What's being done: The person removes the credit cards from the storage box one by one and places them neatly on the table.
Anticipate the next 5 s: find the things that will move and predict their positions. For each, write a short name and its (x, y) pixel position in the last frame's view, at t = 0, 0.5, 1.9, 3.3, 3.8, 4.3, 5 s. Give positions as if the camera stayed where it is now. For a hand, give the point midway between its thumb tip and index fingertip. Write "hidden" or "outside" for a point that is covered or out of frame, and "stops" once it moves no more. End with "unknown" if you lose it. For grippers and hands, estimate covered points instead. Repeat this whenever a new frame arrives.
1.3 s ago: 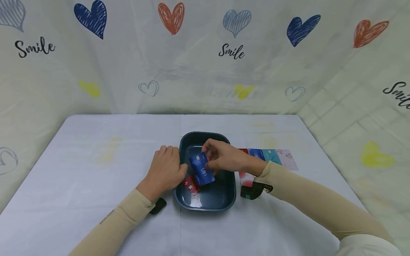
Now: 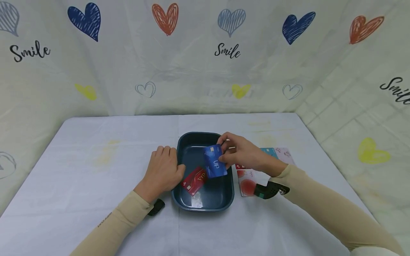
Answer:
blue VIP card: (215, 161) (222, 158) (244, 159) (257, 172) (258, 175) (261, 176) (265, 178)
right hand: (224, 152) (232, 148) (255, 152) (267, 164) (269, 168) (272, 169) (275, 171)

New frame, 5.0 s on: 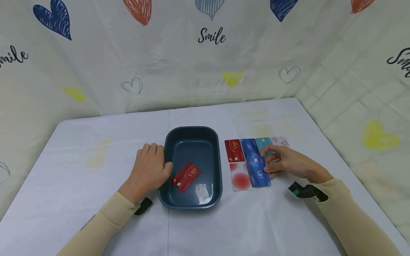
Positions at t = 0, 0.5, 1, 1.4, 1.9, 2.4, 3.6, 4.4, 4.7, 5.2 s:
blue VIP card: (259, 171) (260, 174) (260, 174) (260, 175) (248, 183) stops
right hand: (269, 164) (271, 166) (271, 166) (271, 167) (273, 165) (272, 163) (247, 153) (222, 148) (213, 148) (202, 148)

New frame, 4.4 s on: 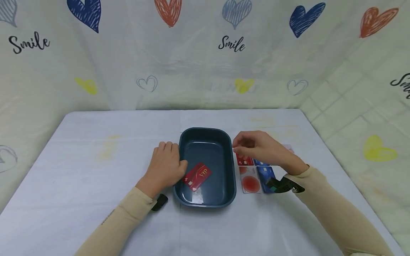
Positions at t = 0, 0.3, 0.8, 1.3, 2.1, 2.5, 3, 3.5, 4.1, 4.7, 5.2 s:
right hand: (240, 150) (231, 150) (220, 149) (211, 152) (205, 161) (204, 168) (202, 174) (198, 175) (199, 177) stops

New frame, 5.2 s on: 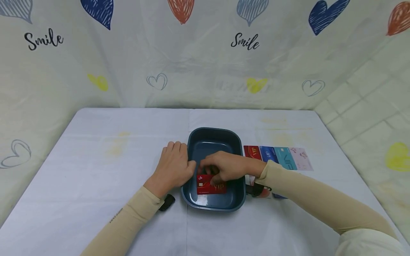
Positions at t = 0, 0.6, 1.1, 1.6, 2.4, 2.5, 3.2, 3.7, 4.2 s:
red VIP card: (211, 183) (212, 184) (211, 186) (210, 186) (209, 187) (209, 186) (212, 185) (216, 181) (222, 177)
right hand: (209, 179) (210, 177) (210, 177) (209, 177) (210, 179) (210, 178) (214, 176) (220, 172) (228, 167)

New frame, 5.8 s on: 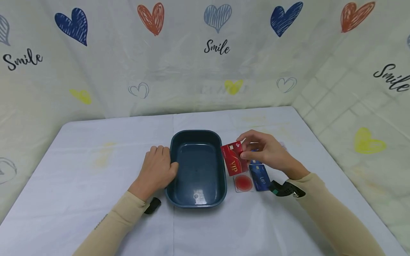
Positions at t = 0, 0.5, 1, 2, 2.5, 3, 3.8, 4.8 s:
red VIP card: (235, 158) (244, 157) (251, 155) (260, 154) (264, 154) (271, 155) (277, 165) hidden
right hand: (245, 149) (254, 147) (262, 145) (269, 144) (274, 144) (280, 146) (285, 155) unknown

